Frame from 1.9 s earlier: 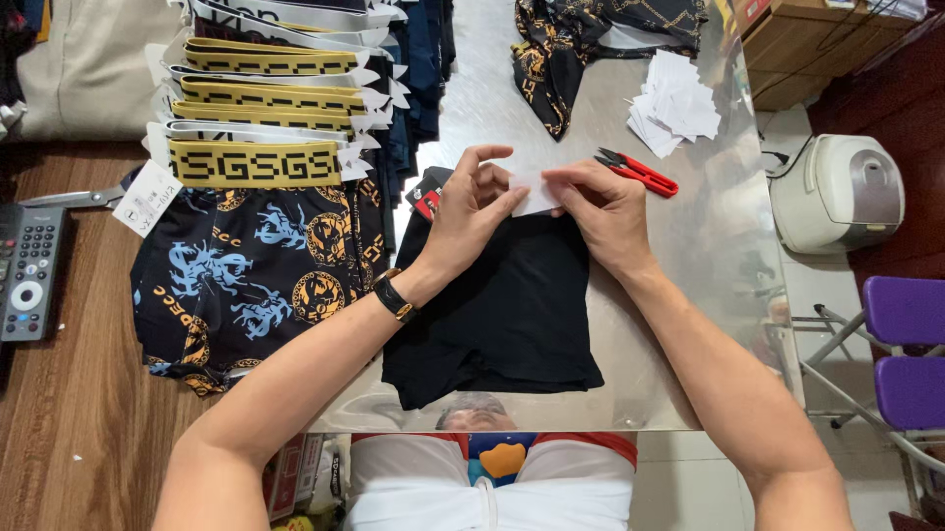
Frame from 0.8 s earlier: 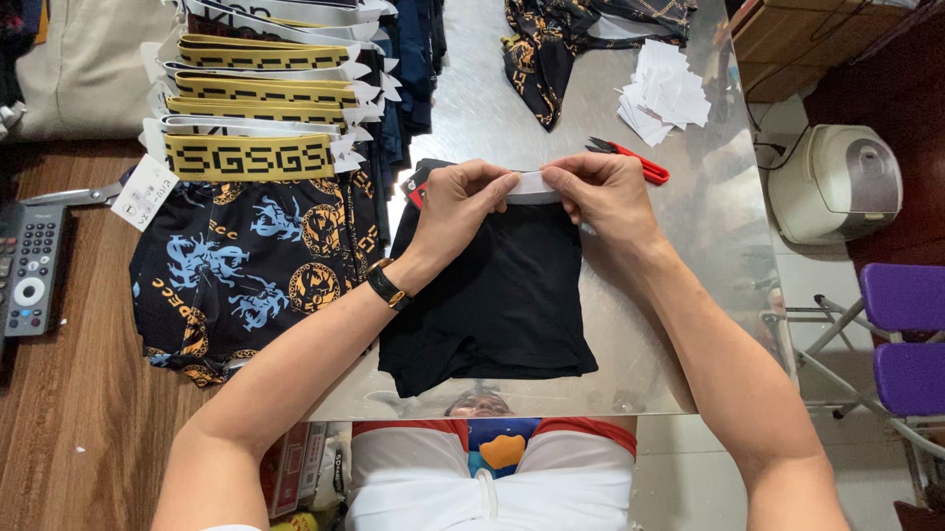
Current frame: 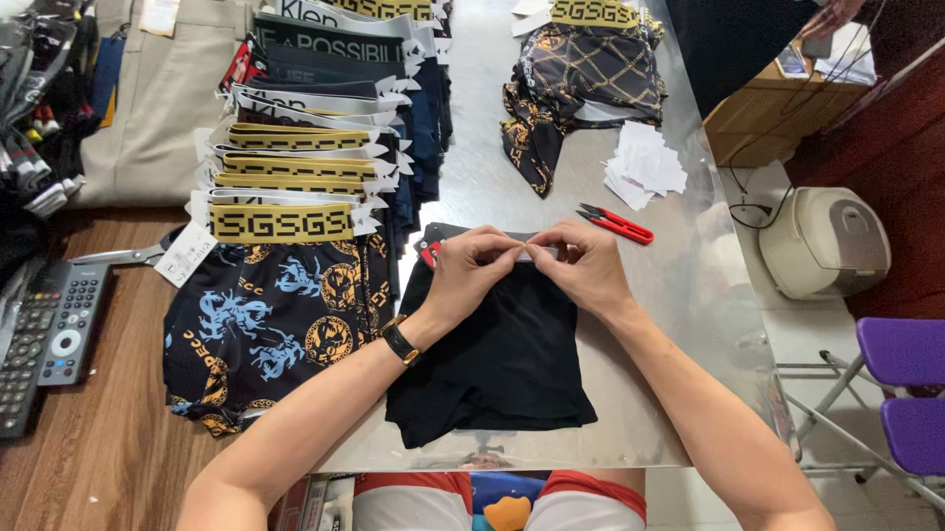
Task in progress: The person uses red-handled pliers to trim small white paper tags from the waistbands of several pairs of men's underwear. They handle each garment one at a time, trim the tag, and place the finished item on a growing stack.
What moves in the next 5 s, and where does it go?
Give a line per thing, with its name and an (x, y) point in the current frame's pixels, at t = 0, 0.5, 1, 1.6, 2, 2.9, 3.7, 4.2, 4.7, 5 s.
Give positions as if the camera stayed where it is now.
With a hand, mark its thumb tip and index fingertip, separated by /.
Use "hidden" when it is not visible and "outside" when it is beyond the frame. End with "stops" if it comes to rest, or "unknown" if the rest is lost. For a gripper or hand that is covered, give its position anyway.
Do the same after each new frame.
small white paper tag: (526, 255) (529, 232) (543, 236) (508, 211) (500, 196) (505, 202) (505, 201) (509, 206) (509, 208) (514, 217)
red-handled snips: (617, 224) (617, 224) (608, 224) (600, 224) (531, 234) (500, 240) (500, 240) (505, 238) stops
left hand: (516, 252)/(522, 245) (506, 239)/(512, 236) (508, 240)/(512, 235) (501, 223)/(506, 219) (492, 207)/(497, 204) (500, 215)/(507, 214) (501, 215)/(508, 214) (506, 220)/(512, 220) (502, 219)/(510, 215) (508, 223)/(513, 222)
right hand: (533, 251)/(531, 247) (561, 227)/(555, 219) (567, 226)/(563, 222) (610, 239)/(625, 221) (553, 234)/(535, 220) (531, 243)/(513, 249) stops

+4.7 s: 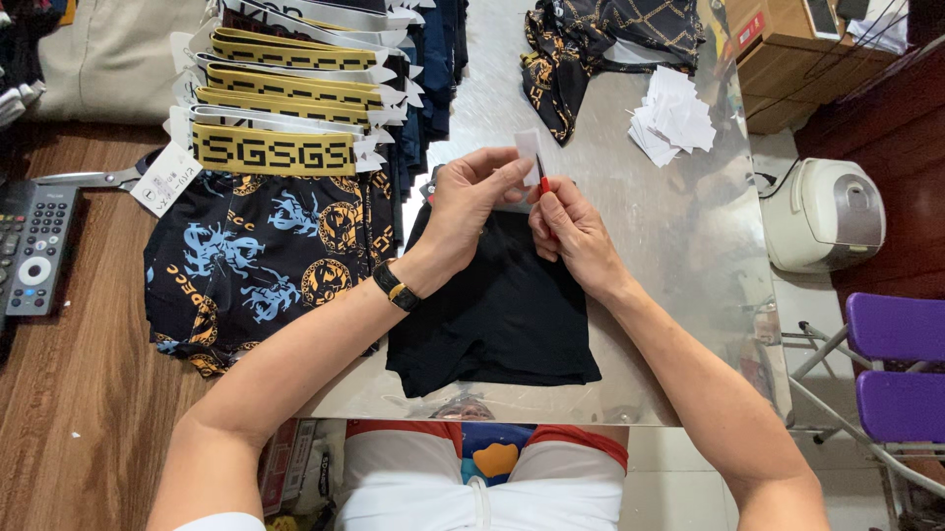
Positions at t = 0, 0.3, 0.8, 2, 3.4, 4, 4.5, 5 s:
small white paper tag: (527, 155) (531, 165) (534, 171) (525, 181) (536, 173) (533, 176) (526, 182) (508, 161)
red-handled snips: (545, 184) (545, 185) (547, 184) (827, 125) (548, 188) (549, 192) (547, 194) (599, 163)
left hand: (519, 167)/(527, 163) (524, 171)/(529, 171) (526, 179)/(534, 180) (521, 180)/(526, 181) (526, 173)/(534, 171) (526, 171)/(532, 170) (522, 177)/(527, 177) (506, 153)/(512, 154)
right hand: (548, 195)/(529, 204) (549, 195)/(528, 201) (550, 195)/(530, 198) (847, 123)/(804, 132) (552, 193)/(527, 194) (554, 193)/(537, 210) (554, 195)/(534, 214) (602, 160)/(572, 173)

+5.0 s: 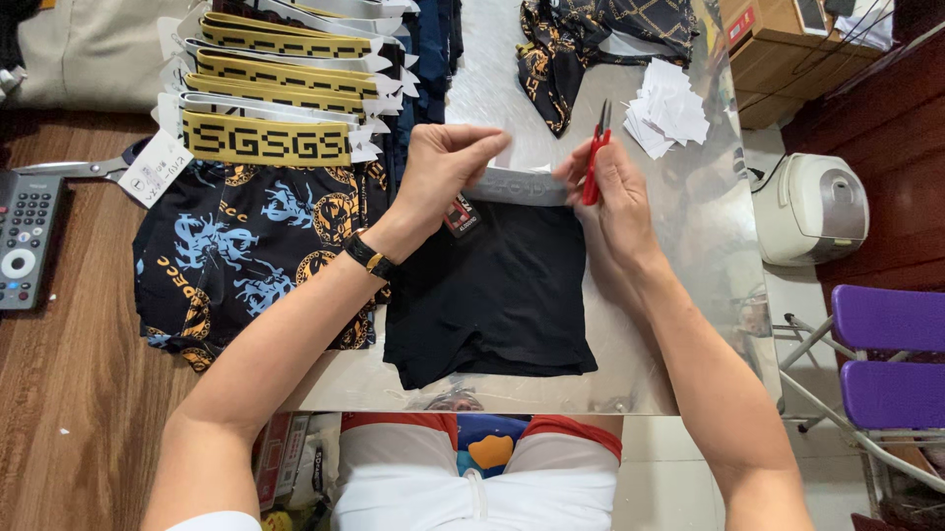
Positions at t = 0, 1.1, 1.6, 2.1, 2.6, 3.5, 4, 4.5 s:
small white paper tag: (503, 152) (506, 165) (515, 138) (529, 151) (527, 154) (524, 151) (528, 158) (531, 169)
red-handled snips: (595, 155) (734, 159) (554, 179) stops
left hand: (502, 144)/(508, 145) (510, 154)/(515, 153) (510, 142)/(515, 140) (521, 158)/(526, 155) (520, 157)/(524, 157) (518, 155)/(523, 157) (520, 160)/(524, 161) (526, 166)/(530, 169)
right hand: (598, 152)/(568, 164) (723, 172)/(722, 173) (567, 172)/(543, 180) (552, 185)/(528, 198) (550, 184)/(528, 202) (550, 184)/(528, 204) stops

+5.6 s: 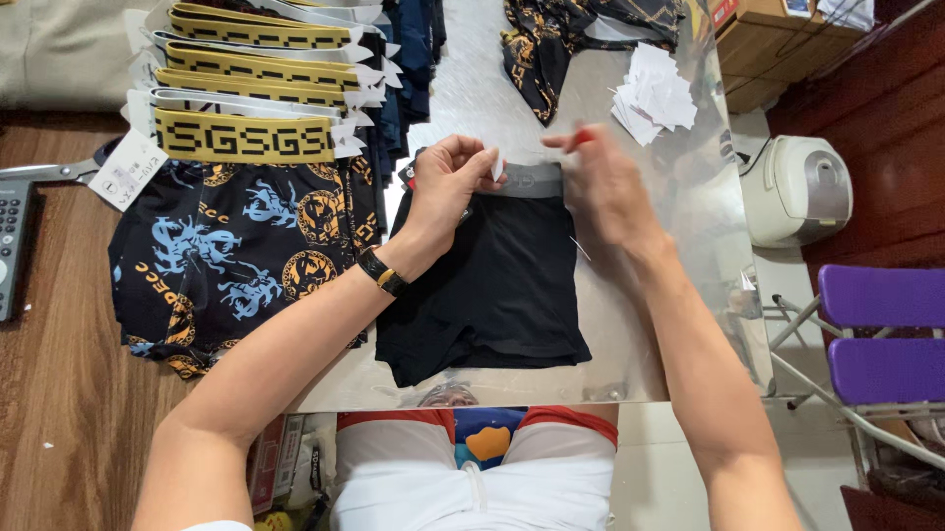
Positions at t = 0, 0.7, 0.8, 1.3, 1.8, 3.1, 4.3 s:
small white paper tag: (498, 167) (502, 179) (502, 176) (538, 189) (515, 147) (496, 143) (477, 142)
red-handled snips: (582, 137) (735, 247) (769, 231) (579, 172) (574, 136) (527, 166) (571, 132)
left hand: (491, 148)/(492, 151) (501, 161)/(501, 168) (504, 163)/(504, 167) (526, 191)/(528, 185) (508, 160)/(509, 151) (492, 144)/(496, 148) (481, 144)/(481, 153)
right hand: (589, 142)/(574, 143) (781, 213)/(739, 219) (782, 216)/(767, 206) (554, 186)/(558, 180) (548, 136)/(543, 147) (540, 160)/(519, 185) (570, 135)/(550, 150)

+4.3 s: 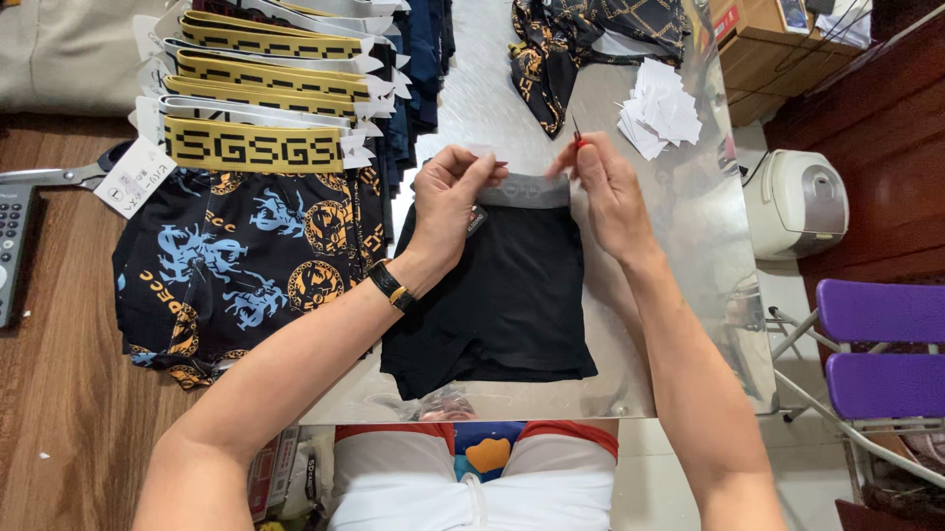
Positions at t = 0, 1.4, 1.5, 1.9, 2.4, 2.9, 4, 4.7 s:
small white paper tag: (484, 155) (554, 220) (552, 209) (530, 186) (515, 161) (512, 166) (526, 173) (518, 161)
red-handled snips: (579, 148) (593, 214) (595, 200) (574, 165) (534, 179) (529, 181) (548, 206) (538, 184)
left hand: (488, 157)/(488, 165) (536, 225)/(549, 207) (532, 210)/(540, 195) (523, 181)/(529, 180) (501, 152)/(511, 152) (503, 154)/(513, 154) (512, 174)/(517, 179) (505, 161)/(512, 161)
right hand: (579, 150)/(558, 164) (577, 219)/(568, 233) (566, 206)/(566, 215) (545, 171)/(546, 183) (549, 181)/(523, 196) (545, 179)/(522, 200) (558, 190)/(540, 220) (556, 181)/(528, 201)

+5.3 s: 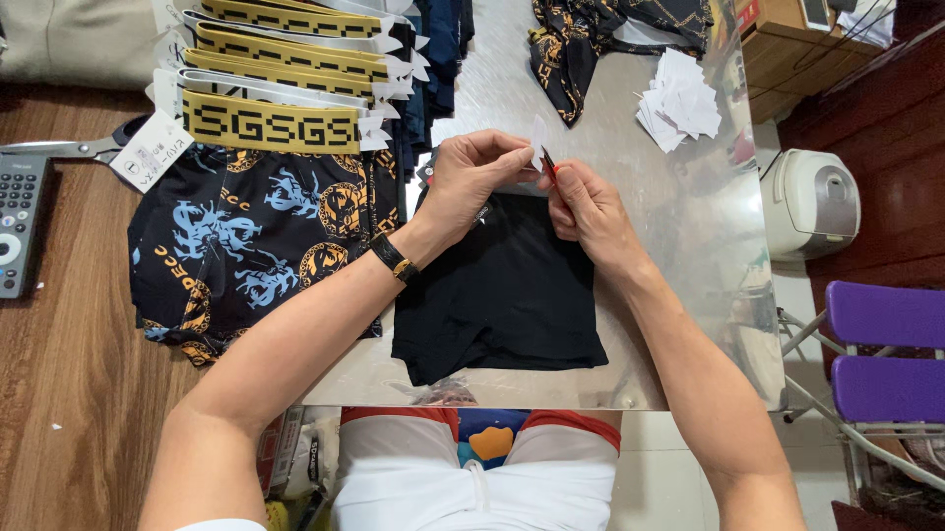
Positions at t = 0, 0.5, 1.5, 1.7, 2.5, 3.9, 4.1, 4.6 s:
small white paper tag: (536, 150) (537, 163) (539, 147) (539, 149) (532, 165) (543, 162) (550, 171) (540, 186)
red-handled snips: (551, 171) (566, 196) (556, 177) (558, 175) (568, 195) (604, 168) (596, 168) (587, 174)
left hand: (524, 151)/(531, 150) (526, 162)/(527, 168) (525, 155)/(530, 152) (526, 157)/(530, 155) (522, 166)/(521, 173) (532, 165)/(534, 169) (537, 176)/(542, 179) (538, 170)/(545, 175)
right hand: (568, 170)/(543, 191) (573, 179)/(555, 208) (574, 170)/(544, 188) (576, 167)/(546, 189) (576, 174)/(557, 205) (578, 168)/(568, 170) (568, 169)/(563, 177) (564, 173)/(557, 180)

